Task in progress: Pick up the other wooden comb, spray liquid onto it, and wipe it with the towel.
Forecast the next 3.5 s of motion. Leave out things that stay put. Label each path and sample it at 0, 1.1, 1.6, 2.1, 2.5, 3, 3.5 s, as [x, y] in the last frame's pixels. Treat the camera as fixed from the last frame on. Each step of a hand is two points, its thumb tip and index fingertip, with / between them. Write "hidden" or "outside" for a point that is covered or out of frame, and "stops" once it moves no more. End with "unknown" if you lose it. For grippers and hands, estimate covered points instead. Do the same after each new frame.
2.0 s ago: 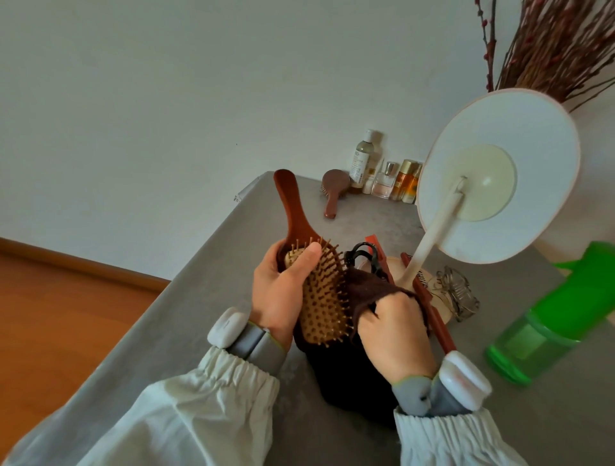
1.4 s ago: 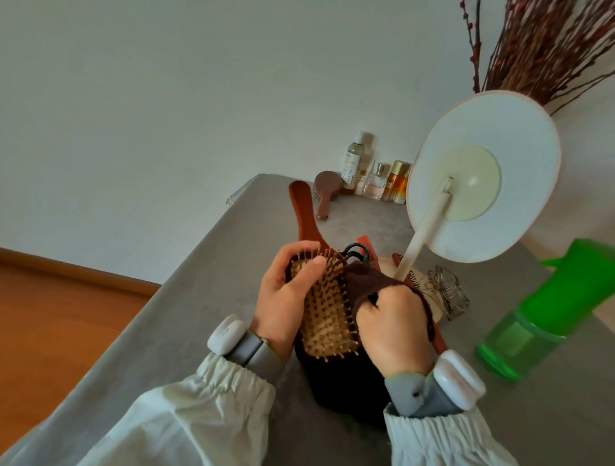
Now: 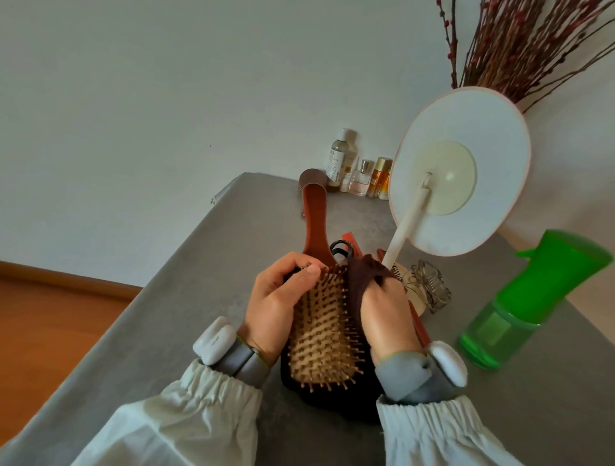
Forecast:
rectangular wooden paddle brush: [321, 298] [277, 272] [297, 284] [301, 289] [310, 301] [329, 316] [308, 293]
dark brown towel: [363, 348] [322, 338] [333, 350] [336, 344] [342, 348] [364, 348] [345, 346]
left hand: [320, 268]/[330, 274] [266, 245]/[276, 249] [291, 256]/[297, 268] [303, 260]/[311, 266] [321, 270]/[321, 278] [336, 283]/[340, 288] [308, 261]/[312, 272]
right hand: [359, 262]/[341, 270] [314, 298]/[306, 268] [330, 288]/[324, 285] [332, 296]/[318, 281] [339, 283]/[323, 260] [358, 275]/[342, 275] [321, 268]/[318, 250]

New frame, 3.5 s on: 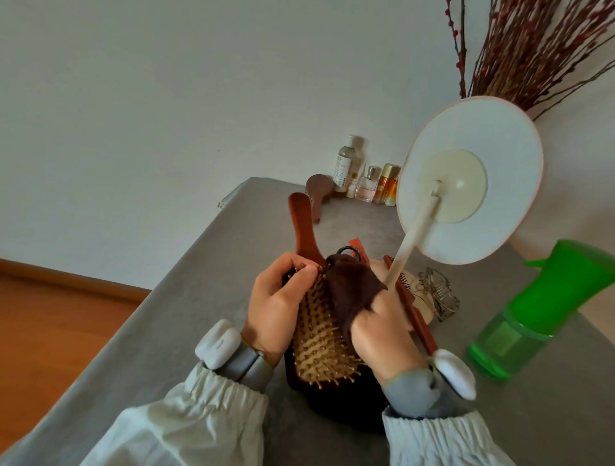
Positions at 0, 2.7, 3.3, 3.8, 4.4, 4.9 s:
rectangular wooden paddle brush: [317, 300] [307, 288] [328, 304] [339, 323] [303, 291] [287, 282]
dark brown towel: [354, 354] [354, 353] [365, 356] [376, 362] [352, 356] [334, 354]
left hand: [318, 267]/[321, 278] [298, 257]/[312, 258] [322, 277]/[319, 233] [339, 290]/[339, 242] [291, 262]/[308, 253] [261, 261]/[281, 244]
right hand: [330, 274]/[327, 256] [334, 292]/[329, 257] [352, 289]/[338, 253] [354, 272]/[344, 277] [336, 296]/[327, 260] [326, 313]/[317, 263]

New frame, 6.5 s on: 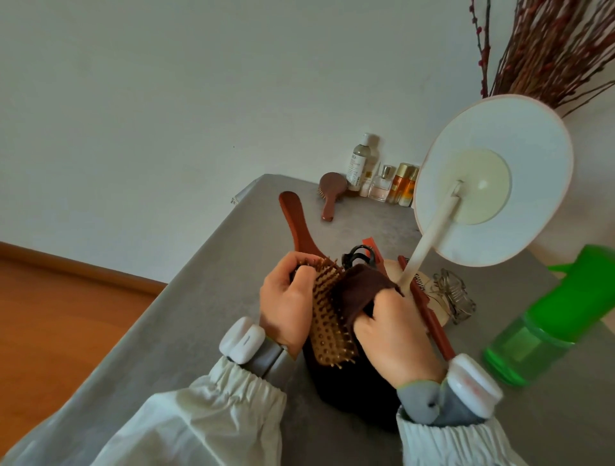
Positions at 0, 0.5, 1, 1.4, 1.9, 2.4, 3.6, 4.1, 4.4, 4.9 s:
rectangular wooden paddle brush: [321, 288] [308, 299] [321, 312] [325, 317] [328, 315] [311, 302] [312, 308] [292, 293] [296, 287] [312, 297]
dark brown towel: [359, 357] [355, 370] [358, 290] [357, 288] [375, 349] [347, 338] [364, 382] [349, 373] [364, 344] [351, 351]
left hand: [312, 271]/[330, 264] [297, 245]/[313, 250] [302, 251]/[324, 261] [315, 255]/[335, 265] [319, 252]/[343, 262] [294, 241]/[320, 250] [295, 244]/[319, 254] [266, 234]/[291, 243] [272, 223]/[299, 231] [307, 235]/[331, 244]
right hand: [352, 296]/[350, 301] [333, 296]/[331, 281] [342, 288]/[342, 295] [346, 286]/[347, 299] [358, 269]/[351, 293] [325, 291]/[323, 288] [322, 289]/[314, 278] [332, 345]/[323, 263] [347, 278]/[340, 269] [319, 282]/[321, 282]

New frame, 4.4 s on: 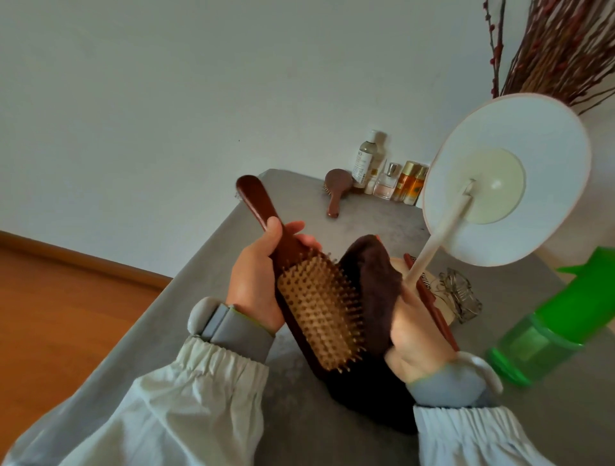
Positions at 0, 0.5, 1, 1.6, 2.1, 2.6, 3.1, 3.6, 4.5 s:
rectangular wooden paddle brush: [307, 282] [325, 293] [322, 302] [328, 305] [318, 303] [317, 306] [326, 300] [284, 273] [374, 251]
dark brown towel: [375, 341] [372, 350] [366, 356] [382, 345] [374, 371] [375, 381] [391, 351] [383, 336] [360, 319]
left hand: [283, 218]/[311, 227] [319, 231]/[343, 240] [322, 234]/[346, 245] [314, 237]/[339, 250] [311, 236]/[336, 250] [307, 237]/[335, 251] [305, 229]/[333, 243] [228, 223]/[251, 234] [277, 239]/[292, 248]
right hand: [358, 275]/[352, 266] [332, 278]/[334, 279] [328, 291]/[341, 271] [358, 257]/[342, 261] [324, 295]/[334, 275] [325, 300]/[332, 280] [371, 278]/[354, 257] [385, 252]/[365, 246] [466, 243]/[409, 222]

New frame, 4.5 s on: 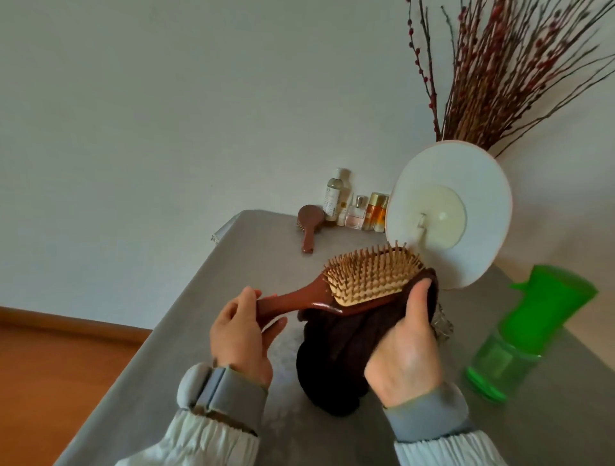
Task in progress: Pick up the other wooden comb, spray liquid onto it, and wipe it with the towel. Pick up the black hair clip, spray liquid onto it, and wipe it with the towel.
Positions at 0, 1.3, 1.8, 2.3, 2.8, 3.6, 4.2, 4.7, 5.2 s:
rectangular wooden paddle brush: [346, 285] [225, 263] [251, 251] [274, 246] [280, 219] stops
dark brown towel: [346, 351] [340, 387] [329, 403] stops
black hair clip: [337, 288] [337, 288] [337, 288] hidden hidden [349, 301] [341, 306] [315, 301] [301, 297]
green spray bottle: [526, 331] [526, 331] [526, 331] [526, 331] [526, 331] [526, 331] [527, 342] [455, 391] [416, 386]
left hand: [251, 286]/[266, 293] [209, 256]/[232, 256] [234, 232]/[260, 240] [225, 239]/[238, 251] [221, 248]/[240, 259] [347, 289]/[338, 295] [332, 305]/[315, 292] [308, 305]/[321, 300] [301, 300]/[318, 296]
right hand: [421, 275]/[371, 258] [283, 362]/[317, 356] [260, 281]/[260, 302] [272, 255]/[268, 258] [275, 242]/[280, 235] [467, 275]/[459, 286] [513, 293]/[526, 299] [405, 343]/[394, 319] [360, 332]/[364, 323]

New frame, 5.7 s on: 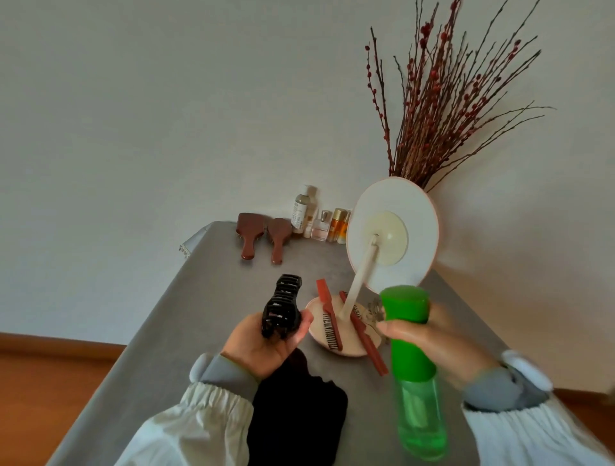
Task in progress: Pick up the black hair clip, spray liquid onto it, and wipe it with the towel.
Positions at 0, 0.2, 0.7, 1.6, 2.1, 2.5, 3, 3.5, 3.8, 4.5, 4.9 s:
dark brown towel: [296, 413] [296, 413] [296, 413] [319, 351] [298, 356] [307, 364] [304, 387] [305, 380] [304, 381] [264, 356] [299, 364]
black hair clip: [283, 306] [294, 311] [269, 310] [241, 305] [266, 330] [280, 321] [299, 310] [294, 318] [298, 319] [255, 301] [265, 314]
green spray bottle: [413, 371] [441, 345] [432, 330] stops
left hand: [282, 310]/[302, 303] [285, 305]/[302, 304] [258, 300]/[273, 304] [225, 284]/[251, 293] [271, 302]/[288, 325] [275, 298]/[288, 319] [308, 309]/[298, 327] [293, 320]/[283, 266] [302, 327]/[284, 271] [268, 322]/[276, 318] [280, 324]/[292, 330]
right hand: [378, 326]/[381, 309] [419, 301]/[437, 280] [417, 268]/[429, 248] [325, 305]/[318, 304] [287, 299]/[277, 277] [300, 294]/[291, 290] [303, 302]/[299, 322] [297, 304]/[292, 292] [304, 301]/[297, 294] [278, 324]/[266, 313] [301, 309]/[296, 303]

